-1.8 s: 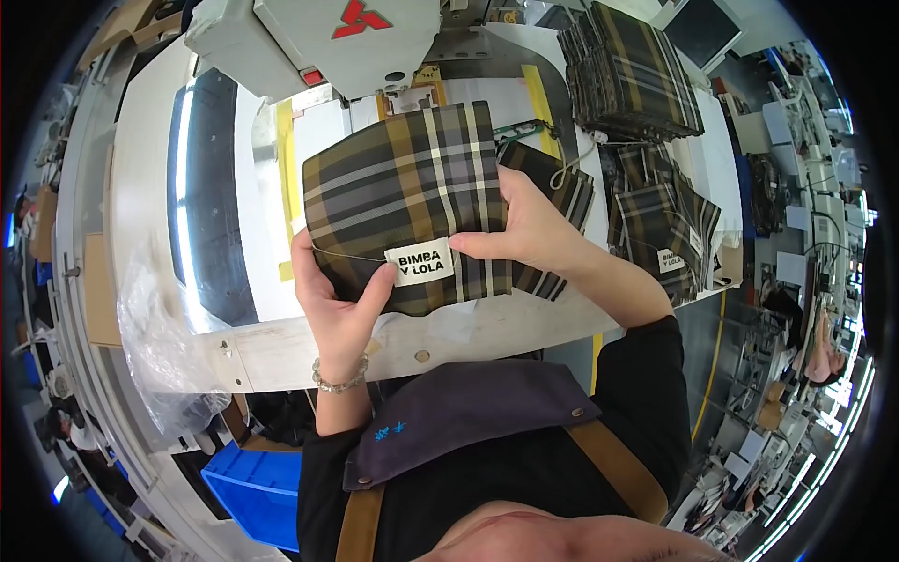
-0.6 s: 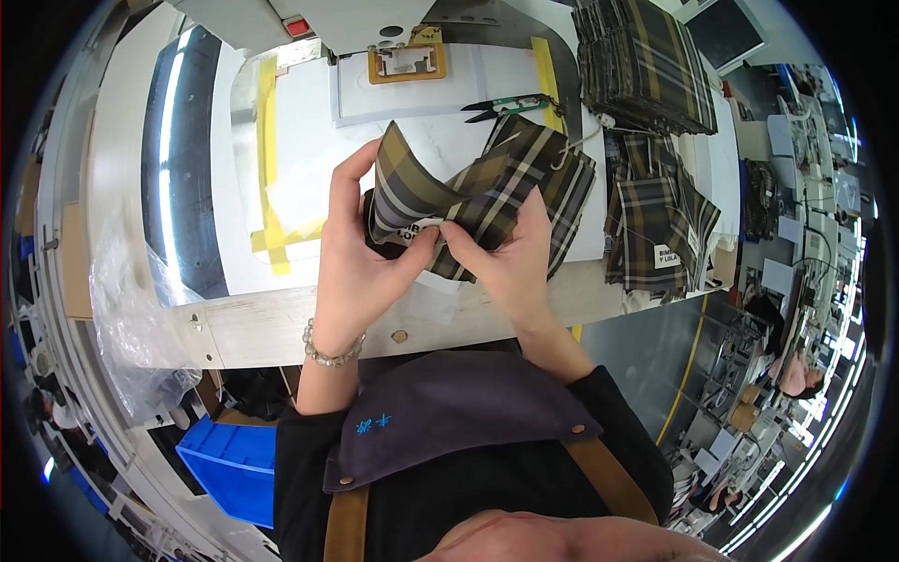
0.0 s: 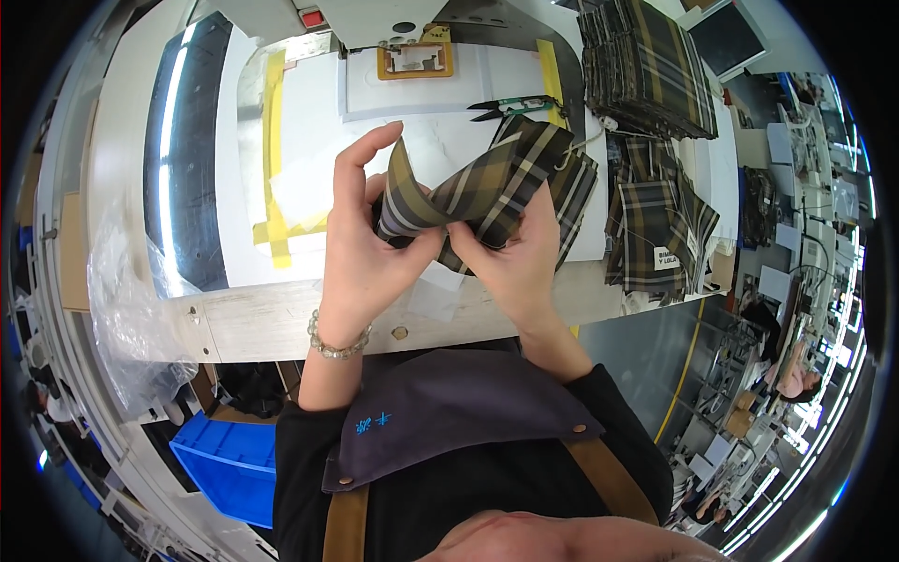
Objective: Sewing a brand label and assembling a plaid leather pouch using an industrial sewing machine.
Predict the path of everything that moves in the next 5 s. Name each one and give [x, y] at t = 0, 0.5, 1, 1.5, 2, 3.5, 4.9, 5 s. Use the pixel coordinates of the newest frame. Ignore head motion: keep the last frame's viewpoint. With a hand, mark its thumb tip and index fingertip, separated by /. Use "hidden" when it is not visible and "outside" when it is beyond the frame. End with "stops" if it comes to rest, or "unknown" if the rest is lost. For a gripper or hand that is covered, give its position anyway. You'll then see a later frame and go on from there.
plaid fabric panel with brand label: [461, 201] [451, 199] [439, 194] [438, 187] [441, 191] [665, 226] stops
white backing square: [444, 275] [444, 275] [444, 275] [444, 275] [444, 275] [444, 275] [372, 146] [344, 139]
left hand: [432, 222]/[393, 130] [425, 226]/[385, 138] [428, 238]/[389, 149] [426, 234]/[377, 153] [425, 232]/[373, 149] [353, 308]/[347, 286] [332, 257]/[331, 229] [352, 273]/[358, 247]
right hand: [449, 220]/[483, 173] [449, 227]/[480, 191] [450, 227]/[476, 179] [448, 223]/[477, 175] [444, 227]/[471, 178] [713, 235]/[728, 231] [428, 172]/[399, 145] [415, 178]/[380, 146]

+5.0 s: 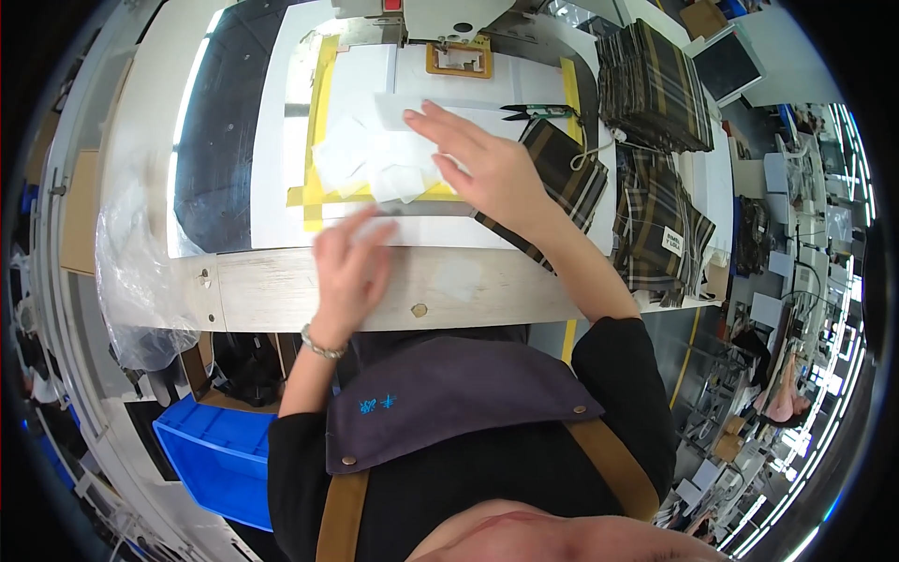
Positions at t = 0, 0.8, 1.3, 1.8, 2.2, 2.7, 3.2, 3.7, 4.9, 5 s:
translucent white backing square: [455, 277] [417, 240] [441, 140] [461, 99] [460, 88] [457, 85] [457, 86] [456, 84] [451, 74] [453, 74]
white backing square: [398, 112] [369, 102] hidden hidden hidden hidden hidden hidden hidden hidden
left hand: [376, 250]/[387, 222] [417, 251]/[414, 219] [442, 157]/[419, 95] [430, 122]/[446, 114] [430, 117]/[444, 107] [426, 117]/[439, 103] [435, 118]/[443, 105] [444, 120]/[441, 108] [446, 141]/[444, 91] [444, 141]/[442, 88]
right hand: [450, 161]/[425, 126] [463, 185]/[443, 161] [455, 149]/[457, 148] [476, 126]/[471, 116] [476, 126]/[469, 116] [473, 126]/[469, 108] [466, 127]/[466, 114] stops

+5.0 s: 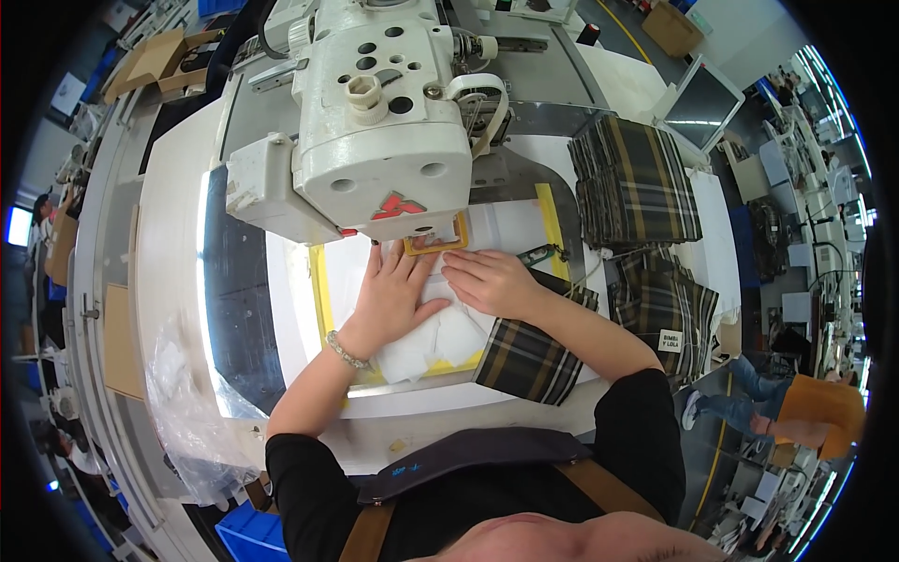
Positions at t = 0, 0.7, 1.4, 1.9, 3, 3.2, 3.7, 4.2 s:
left hand: [443, 300]/[430, 247] [444, 301]/[434, 286] [442, 298]/[433, 279] [441, 297]/[432, 277] [439, 267]/[453, 239] [444, 255]/[454, 235] [452, 250]/[453, 241] [443, 247]/[452, 228]

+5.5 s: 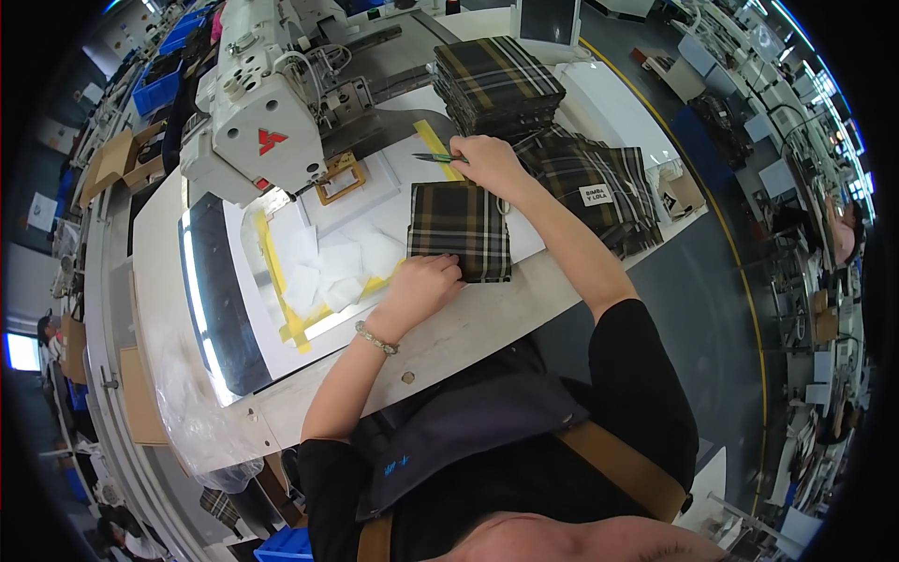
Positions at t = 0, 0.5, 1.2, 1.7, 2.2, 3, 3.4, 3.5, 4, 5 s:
plain plaid fabric panel: [458, 229] [464, 219] [466, 188] [475, 183] [465, 177] [467, 185] [478, 187] [465, 181] [462, 158] [413, 163]
green and black thread snips: [442, 157] [494, 162] stops
left hand: [457, 289]/[454, 276] [456, 275]/[446, 270] [442, 227]/[432, 226] [482, 229]/[473, 215] [425, 233]/[440, 222] [403, 245]/[414, 231] [414, 254]/[421, 245] [405, 233]/[410, 218] [412, 221]/[396, 221] [381, 207]/[377, 189]
right hand: [454, 166]/[461, 159] [505, 174]/[507, 165] [499, 220]/[485, 209] [506, 238]/[493, 233] [509, 221]/[501, 205] [549, 209]/[532, 192] [565, 193]/[555, 183] [563, 177]/[542, 165] [529, 134]/[513, 125] [474, 169]/[455, 159]

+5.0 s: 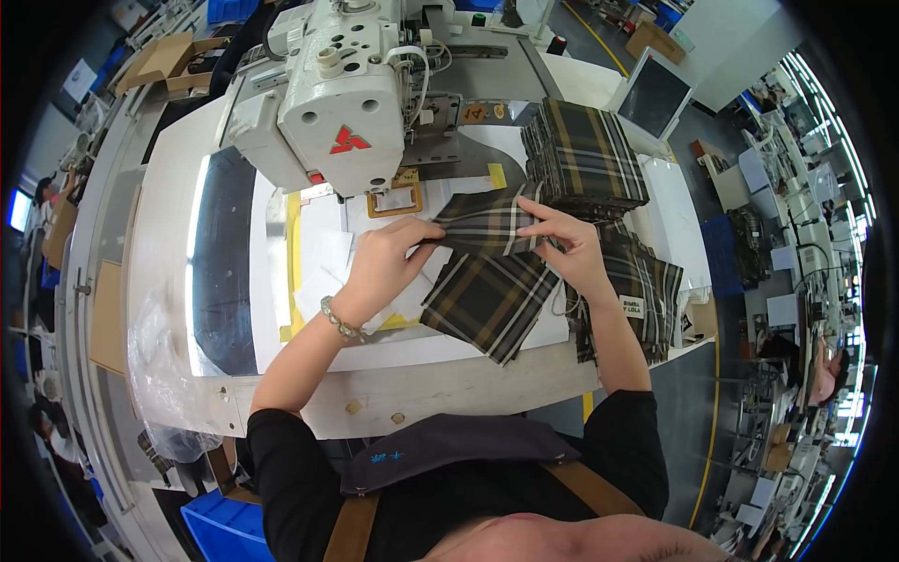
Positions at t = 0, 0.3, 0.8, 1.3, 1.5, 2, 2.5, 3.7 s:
plain plaid fabric panel: [487, 222] [472, 221] [469, 216] [450, 212] [436, 209] [402, 211] [404, 217] [402, 227]
left hand: [432, 246]/[436, 227] [415, 251]/[428, 245] [407, 248]/[421, 239] [386, 249]/[399, 239] [373, 248]/[386, 237] [369, 264]/[373, 252] [366, 262]/[371, 247] [362, 259]/[364, 256]
right hand: [537, 243]/[524, 229] [523, 249]/[517, 238] [513, 246]/[509, 237] [502, 247]/[496, 240] [486, 237]/[482, 231] [452, 221]/[448, 209] [463, 229]/[447, 213] [456, 234]/[443, 219]

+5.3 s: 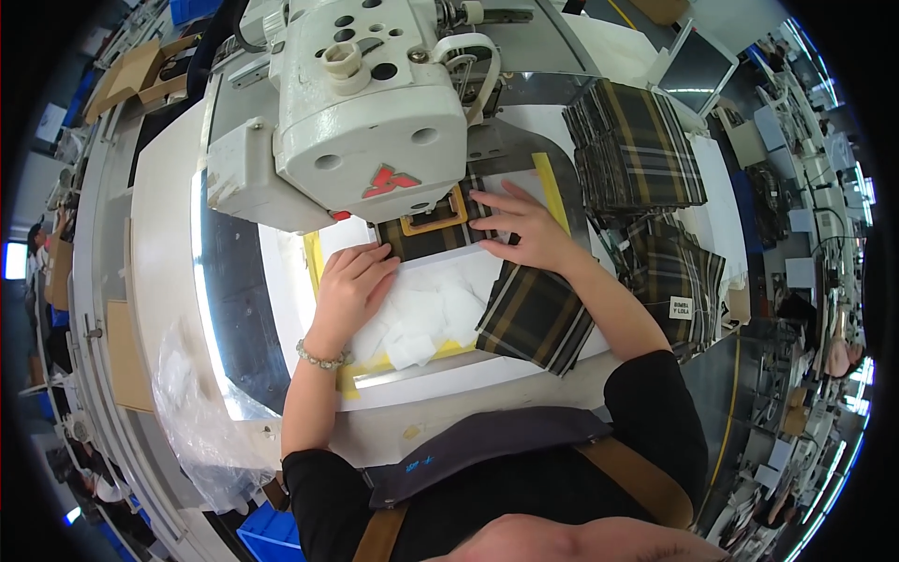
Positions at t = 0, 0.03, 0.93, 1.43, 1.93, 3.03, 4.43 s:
left hand: [390, 274]/[394, 262] [390, 275]/[394, 262] [393, 278]/[398, 265] [387, 276]/[391, 252] [386, 278]/[384, 265] [412, 276]/[398, 236] [417, 258]/[407, 227]
right hand: [488, 244]/[481, 227] [488, 245]/[482, 228] [499, 233]/[493, 224] [498, 233]/[497, 225] [496, 235]/[496, 227] [496, 228]/[489, 206] [498, 221]/[490, 201]

